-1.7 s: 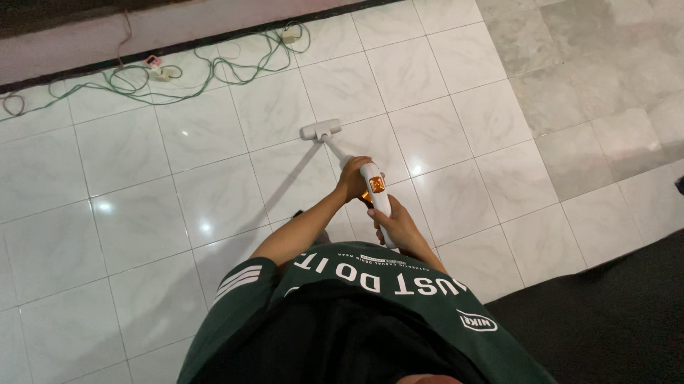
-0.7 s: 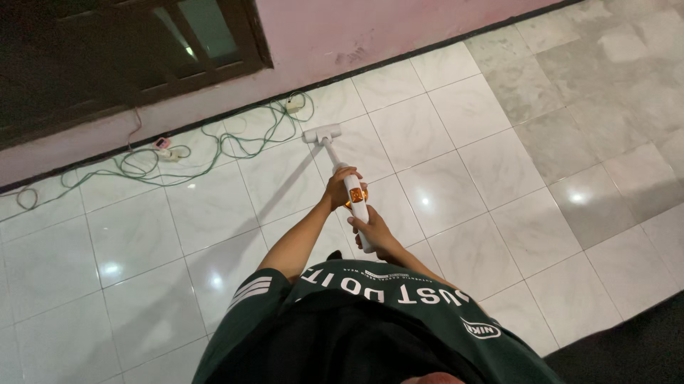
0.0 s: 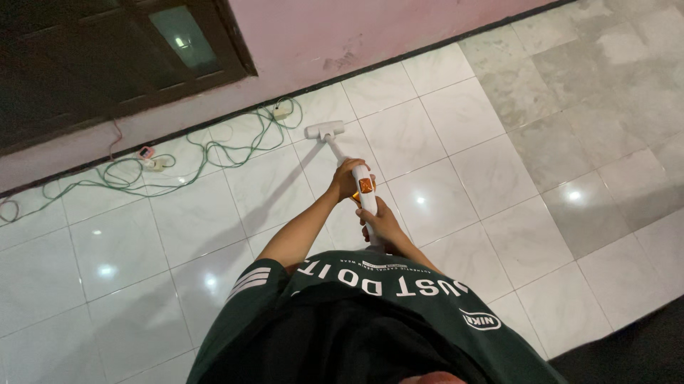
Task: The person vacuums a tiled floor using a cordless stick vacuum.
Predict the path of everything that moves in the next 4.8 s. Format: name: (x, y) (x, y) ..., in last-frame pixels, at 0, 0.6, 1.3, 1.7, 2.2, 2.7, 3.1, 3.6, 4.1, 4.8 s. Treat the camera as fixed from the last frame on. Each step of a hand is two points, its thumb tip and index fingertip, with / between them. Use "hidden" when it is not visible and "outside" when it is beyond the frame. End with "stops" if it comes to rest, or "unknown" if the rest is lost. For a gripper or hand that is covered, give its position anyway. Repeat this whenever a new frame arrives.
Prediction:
white and orange stick vacuum: (362, 178) (403, 133) (405, 97) (409, 74) (452, 68) (486, 93) (471, 98) (451, 141) (409, 211) (387, 207)
left hand: (372, 177)/(367, 173) (409, 133)/(401, 131) (411, 102)/(400, 98) (414, 77)/(403, 78) (455, 68)/(444, 74) (477, 103)/(469, 97) (462, 109)/(455, 100) (442, 145)/(436, 142) (401, 210)/(394, 212) (385, 200)/(376, 205)
right hand: (358, 212)/(362, 206) (408, 161)/(409, 155) (413, 118)/(412, 117) (419, 94)/(417, 93) (464, 87)/(462, 88) (516, 117)/(508, 93) (503, 120)/(492, 98) (496, 162)/(471, 139) (459, 230)/(430, 204) (439, 225)/(410, 202)

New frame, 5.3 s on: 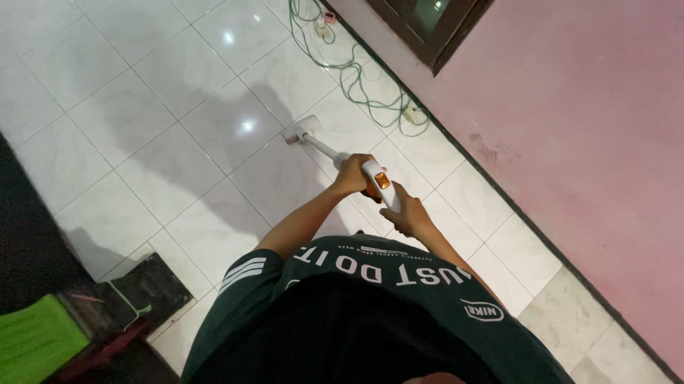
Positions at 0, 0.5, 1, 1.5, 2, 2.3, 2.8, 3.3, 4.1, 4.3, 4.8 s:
white and orange stick vacuum: (375, 173) (344, 135) (302, 71) (241, 41) (226, 48) (212, 25) outside (192, 16) (226, 86) (222, 99) (272, 115)
left hand: (381, 174)/(377, 172) (337, 122)/(341, 123) (296, 81)/(289, 70) (241, 47)/(259, 60) (243, 74)/(233, 68) (228, 47)/(220, 43) (199, 11)/(183, 10) (207, 44)/(194, 39) (232, 122)/(221, 107) (228, 136)/(216, 123) (281, 157)/(268, 140)
right hand: (382, 212)/(390, 182) (351, 171)/(358, 142) (301, 100)/(311, 82) (258, 50)/(259, 63) (215, 59)/(222, 48) (204, 35)/(211, 26) (172, 1)/(178, 7) (193, 32)/(193, 26) (229, 99)/(223, 85) (229, 113)/(221, 100) (273, 128)/(265, 112)

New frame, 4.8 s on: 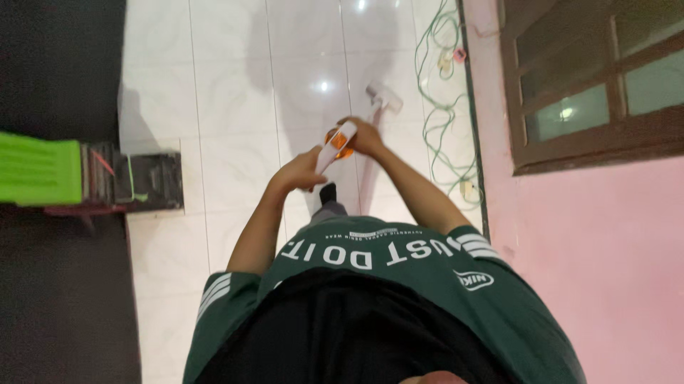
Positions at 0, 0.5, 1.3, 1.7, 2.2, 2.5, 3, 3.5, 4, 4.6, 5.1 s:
white and orange stick vacuum: (343, 134) (335, 206) (306, 250) (293, 271) (295, 304) (346, 315) (377, 382) outside outside outside outside
left hand: (324, 180)/(324, 156) (315, 261)/(315, 235) (270, 305)/(278, 273) (252, 318)/(264, 290) (241, 353)/(259, 329) (295, 359)/(313, 337) outside outside outside outside outside
right hand: (336, 142)/(340, 123) (332, 208)/(334, 190) (306, 247)/(312, 231) (296, 266)/(303, 251) (297, 302)/(311, 286) (348, 312)/(359, 292) (371, 372)/(381, 354) outside outside outside outside

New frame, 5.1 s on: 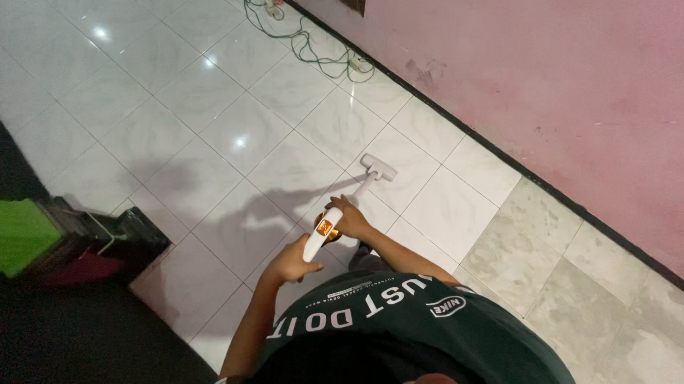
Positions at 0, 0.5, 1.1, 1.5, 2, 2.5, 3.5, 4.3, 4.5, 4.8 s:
white and orange stick vacuum: (329, 221) (343, 231) (436, 232) (476, 247) (502, 246) (469, 267) (433, 339) (510, 341) (550, 342) (578, 352)
left hand: (322, 267)/(315, 246) (329, 279)/(327, 258) (424, 276)/(420, 254) (465, 293)/(461, 269) (490, 289)/(486, 267) (456, 315)/(452, 288) outside/(414, 362) outside/(495, 367) outside/(530, 369) outside
right hand: (326, 224)/(326, 206) (342, 233)/(342, 219) (425, 234)/(424, 215) (463, 249)/(462, 231) (486, 245)/(489, 229) (458, 267)/(459, 248) (427, 335)/(426, 314) (495, 334)/(505, 308) (533, 336)/(534, 311) (555, 346)/(552, 319)

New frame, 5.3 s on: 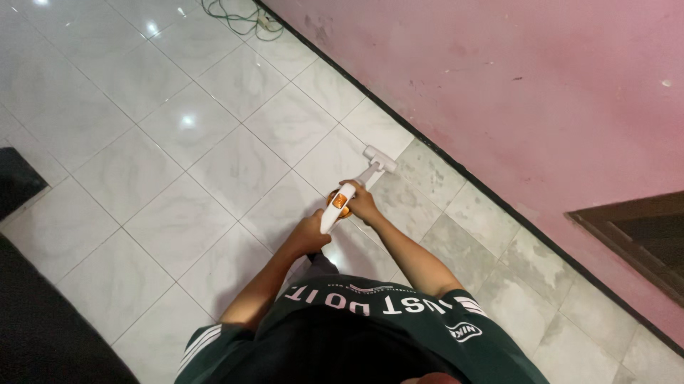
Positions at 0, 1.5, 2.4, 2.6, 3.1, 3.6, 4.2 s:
white and orange stick vacuum: (343, 195) (327, 116) (338, 226) (367, 284) (425, 370) (373, 378) outside
left hand: (325, 238)/(324, 221) (339, 148)/(325, 138) (382, 248)/(359, 250) (421, 294)/(399, 300) (476, 350)/(459, 364) (422, 354)/(411, 369) (393, 370)/outside
right hand: (341, 200)/(341, 184) (317, 122)/(311, 111) (334, 236)/(319, 226) (362, 289)/(343, 283) (430, 377)/(407, 382) (378, 377)/outside outside

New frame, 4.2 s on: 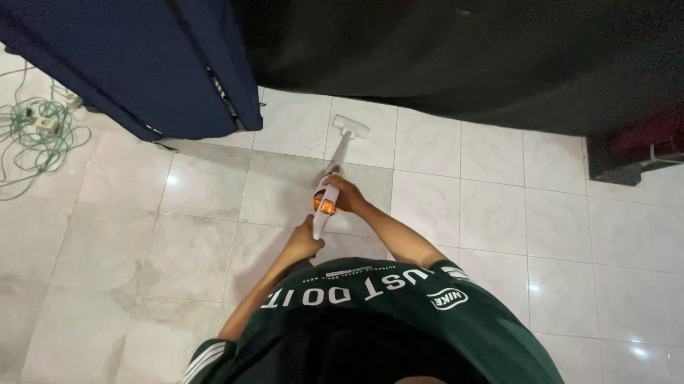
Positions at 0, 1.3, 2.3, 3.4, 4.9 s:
white and orange stick vacuum: (329, 198) (344, 153) (353, 249) (241, 197) (159, 338)
left hand: (318, 241)/(314, 226) (296, 156)/(314, 151) (302, 239)/(323, 236) (182, 213)/(200, 201) (92, 313)/(118, 318)
right hand: (320, 199)/(325, 183) (343, 159)/(355, 152) (352, 243)/(367, 243) (242, 195)/(265, 193) (175, 332)/(193, 330)

